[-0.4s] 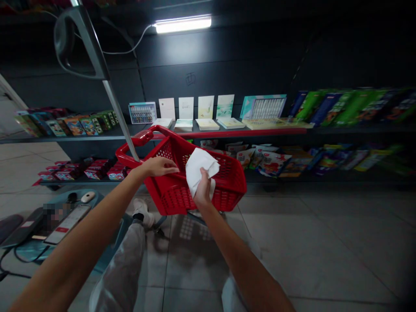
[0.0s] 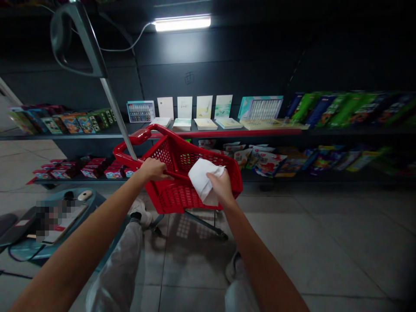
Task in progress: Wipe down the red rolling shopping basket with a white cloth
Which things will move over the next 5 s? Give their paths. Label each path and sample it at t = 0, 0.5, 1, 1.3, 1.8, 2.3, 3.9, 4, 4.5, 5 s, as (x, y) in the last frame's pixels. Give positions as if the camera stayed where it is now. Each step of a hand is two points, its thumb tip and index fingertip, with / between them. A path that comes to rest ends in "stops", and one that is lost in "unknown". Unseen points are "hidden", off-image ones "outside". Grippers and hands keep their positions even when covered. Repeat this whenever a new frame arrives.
white cloth: (205, 179) (216, 179) (234, 173) (218, 175) (203, 171) hidden (179, 188) (197, 180) (215, 174) (230, 181)
left hand: (174, 178)/(161, 174) (184, 176)/(170, 172) (184, 174)/(170, 172) (183, 174)/(170, 172) (181, 174)/(170, 171) (185, 175)/(171, 171) (183, 170)/(168, 173) (182, 171)/(168, 173) (180, 168)/(167, 172) (165, 167)/(165, 165)
right hand: (208, 173)/(215, 164) (220, 180)/(218, 168) (232, 181)/(228, 169) (211, 182)/(208, 168) (200, 186)/(194, 168) unknown

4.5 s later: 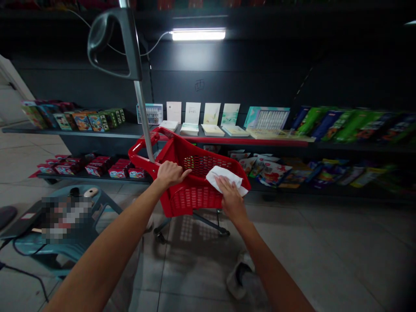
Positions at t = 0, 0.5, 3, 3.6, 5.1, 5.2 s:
red rolling shopping basket: (195, 178) (192, 180) hidden (210, 202) (208, 186) (208, 184)
white cloth: (226, 179) (240, 188) (237, 188) (230, 188) (250, 164) (259, 146)
left hand: (191, 171)/(177, 175) (176, 169)/(176, 167) unknown
right hand: (228, 197)/(216, 177) (247, 200)/(234, 189) (249, 192)/(236, 181) (243, 190)/(235, 185) (263, 163)/(259, 156) (273, 149)/(271, 141)

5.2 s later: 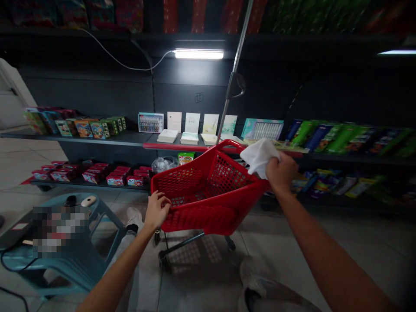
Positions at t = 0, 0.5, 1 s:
white cloth: (259, 157) (226, 157) (241, 171)
left hand: (168, 203)/(171, 206) (190, 193)/(180, 206) (183, 189)/(175, 195)
right hand: (274, 160)/(271, 152) (232, 160)/(225, 152) (250, 177)/(243, 169)

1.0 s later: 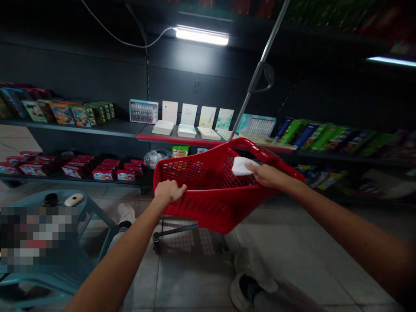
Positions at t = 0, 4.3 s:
white cloth: (244, 166) (212, 181)
right hand: (254, 173)/(245, 164) (213, 186)/(218, 186)

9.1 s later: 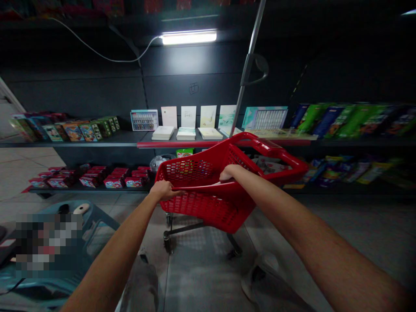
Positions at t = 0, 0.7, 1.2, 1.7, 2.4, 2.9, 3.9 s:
white cloth: (217, 183) (201, 177) (207, 182) (189, 183) (248, 176) (257, 176) (229, 183)
left hand: (184, 191)/(172, 194) (184, 191)/(171, 195) (184, 191)/(173, 194) (183, 191)/(170, 194) (182, 190)/(174, 190) (180, 188)/(172, 187) (207, 196)/(205, 182)
right hand: (221, 185)/(225, 186) (208, 182)/(203, 183) (211, 190)/(204, 191) (193, 185)/(194, 189) (246, 186)/(234, 179) (247, 184)/(240, 176) (220, 190)/(215, 185)

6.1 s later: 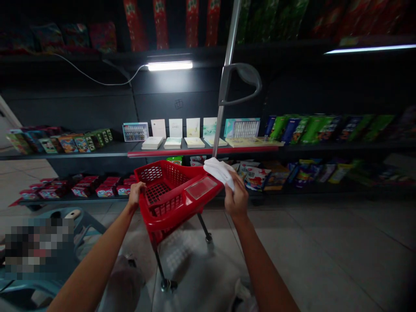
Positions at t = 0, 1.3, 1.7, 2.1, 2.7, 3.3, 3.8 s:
red rolling shopping basket: (177, 195) (166, 197) (173, 201) (174, 201) (182, 190) (180, 187) (175, 187)
white cloth: (220, 172) (253, 173) (223, 162) (212, 171) (174, 187) (186, 183) (206, 181)
left hand: (144, 185)/(143, 194) (167, 206)/(163, 198) (159, 201)/(160, 193) (146, 194)/(154, 188) (132, 179)/(135, 170) (158, 188)/(160, 174) (147, 186)/(151, 172)
right hand: (228, 184)/(224, 170) (257, 168)/(254, 170) (244, 162)/(220, 159) (216, 172)/(213, 165) (179, 195)/(175, 187) (195, 189)/(186, 182) (212, 186)/(207, 180)

